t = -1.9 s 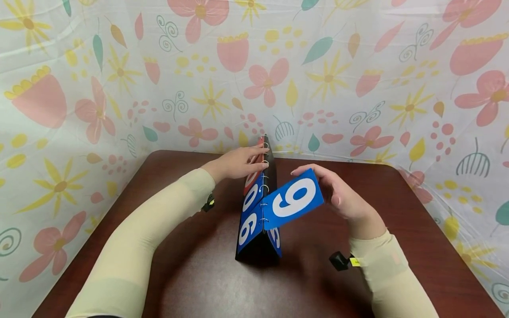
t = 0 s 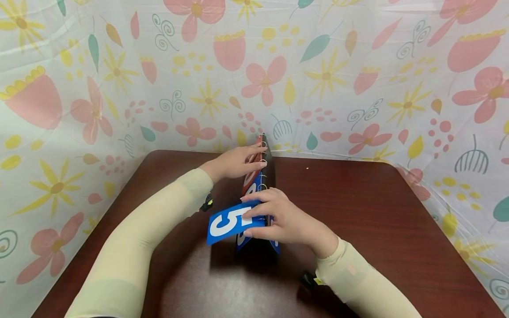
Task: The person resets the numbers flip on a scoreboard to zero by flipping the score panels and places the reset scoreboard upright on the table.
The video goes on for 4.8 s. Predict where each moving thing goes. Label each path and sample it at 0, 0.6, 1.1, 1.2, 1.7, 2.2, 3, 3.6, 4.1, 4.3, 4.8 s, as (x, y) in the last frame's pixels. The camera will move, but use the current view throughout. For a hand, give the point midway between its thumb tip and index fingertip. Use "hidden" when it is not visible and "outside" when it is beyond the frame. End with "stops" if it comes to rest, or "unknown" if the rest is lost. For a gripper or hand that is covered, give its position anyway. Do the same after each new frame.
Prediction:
blue number card 6/5: (235, 223) (246, 232) stops
blue number card 5/4: (274, 245) (274, 245) (274, 245) (274, 245) (274, 245) (274, 245) (273, 228) (272, 224) (275, 221) (278, 220) (285, 223)
right hand: (252, 228) (256, 235) (257, 236) (257, 236) (254, 231) (282, 215) (277, 221) (280, 219) (282, 218) (281, 219) (296, 220)

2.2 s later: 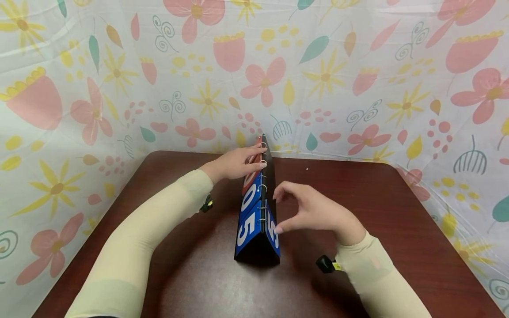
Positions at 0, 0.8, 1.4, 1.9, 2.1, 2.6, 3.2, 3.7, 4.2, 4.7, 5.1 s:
blue number card 5/4: (272, 232) (274, 229) (273, 225) (276, 221) (279, 221) (286, 224) (297, 214) (294, 203) (278, 198) (268, 195) (239, 197)
right hand: (282, 216) (277, 221) (280, 220) (282, 219) (282, 219) (296, 220) (310, 199) (311, 182) (287, 189) (269, 193) (256, 207)

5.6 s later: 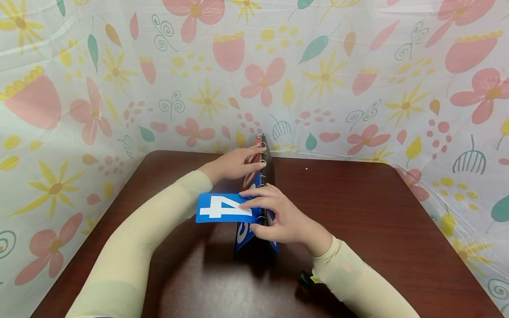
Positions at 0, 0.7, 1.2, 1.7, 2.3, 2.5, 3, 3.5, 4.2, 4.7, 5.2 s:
blue number card 5/4: (228, 208) (229, 217) (235, 224) (244, 229) stops
blue number card 4/3: (274, 246) (274, 246) (274, 246) (274, 246) (274, 246) (274, 246) (274, 246) (272, 230) (274, 222) (284, 217) (290, 212)
right hand: (255, 218) (256, 219) (254, 228) (257, 235) (255, 235) (257, 226) (279, 215) (276, 224) (279, 222) (286, 218) (301, 210)

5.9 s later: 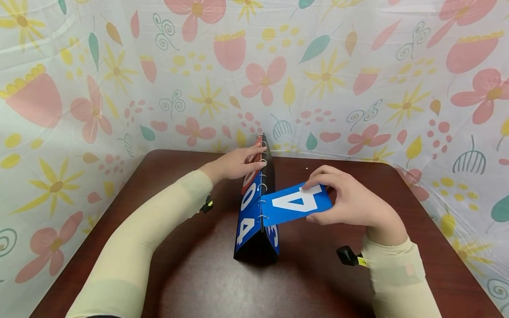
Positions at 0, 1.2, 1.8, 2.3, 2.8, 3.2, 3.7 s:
blue number card 4/3: (296, 204) (265, 192) (237, 197) (229, 205) (228, 208) (228, 208) hidden
right hand: (313, 205) (274, 188) (258, 207) (254, 216) stops

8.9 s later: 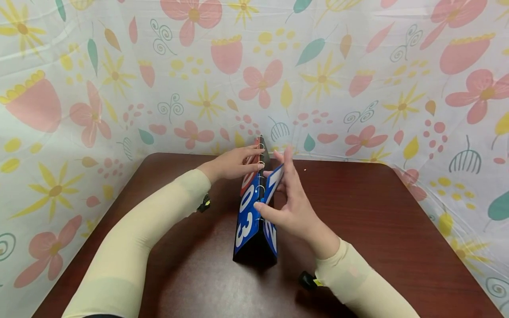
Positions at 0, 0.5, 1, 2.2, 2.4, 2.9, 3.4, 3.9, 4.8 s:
blue number card 3/2: (271, 189) (235, 192) (231, 218) (246, 230) stops
blue number card 2/1: (270, 236) (270, 236) (270, 236) (270, 236) (270, 236) (269, 229) (276, 223) (282, 222) (291, 199)
right hand: (278, 178) (250, 203) (250, 225) (268, 223) (277, 228) (272, 225) (275, 216) (282, 216) (308, 191)

